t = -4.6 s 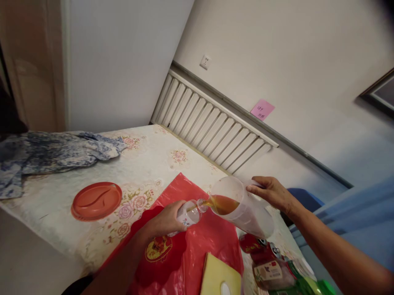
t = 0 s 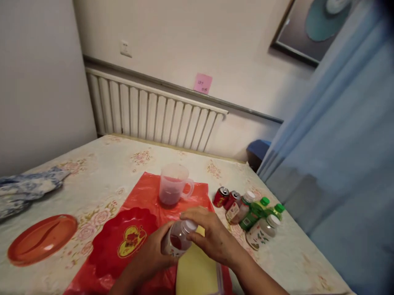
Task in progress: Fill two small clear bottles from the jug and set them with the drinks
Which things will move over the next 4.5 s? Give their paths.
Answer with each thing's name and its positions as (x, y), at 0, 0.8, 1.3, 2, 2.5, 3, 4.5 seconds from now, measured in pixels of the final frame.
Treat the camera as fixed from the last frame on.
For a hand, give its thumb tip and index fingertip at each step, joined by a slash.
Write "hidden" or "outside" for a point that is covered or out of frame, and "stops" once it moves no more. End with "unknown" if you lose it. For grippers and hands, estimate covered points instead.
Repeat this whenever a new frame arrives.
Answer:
small clear bottle with white label: (178, 239) (244, 241) (247, 227) (247, 224) (247, 227) stops
white bottle cap: (190, 225) (252, 228) (251, 216) stops
left hand: (177, 257)/(183, 225) (253, 258)/(247, 231) (253, 239)/(245, 217) (251, 234)/(244, 214) (247, 243)/(239, 222) (202, 252)/(203, 241) (195, 254)/(196, 243)
right hand: (188, 236)/(179, 220) (273, 244)/(268, 222) (269, 270)/(261, 263) unknown

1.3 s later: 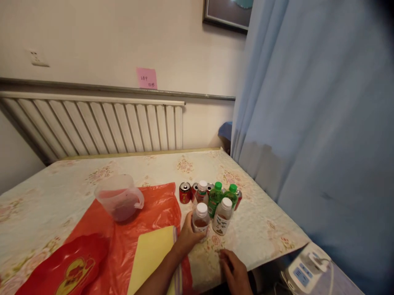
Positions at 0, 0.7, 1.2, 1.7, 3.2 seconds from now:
small clear bottle with white label: (200, 222) (206, 216) (206, 219) stops
white bottle cap: (202, 209) (208, 205) stops
left hand: (204, 233)/(199, 211) (209, 226)/(202, 208) (204, 237)/(198, 217) (156, 264)/(159, 251) (151, 267)/(154, 255)

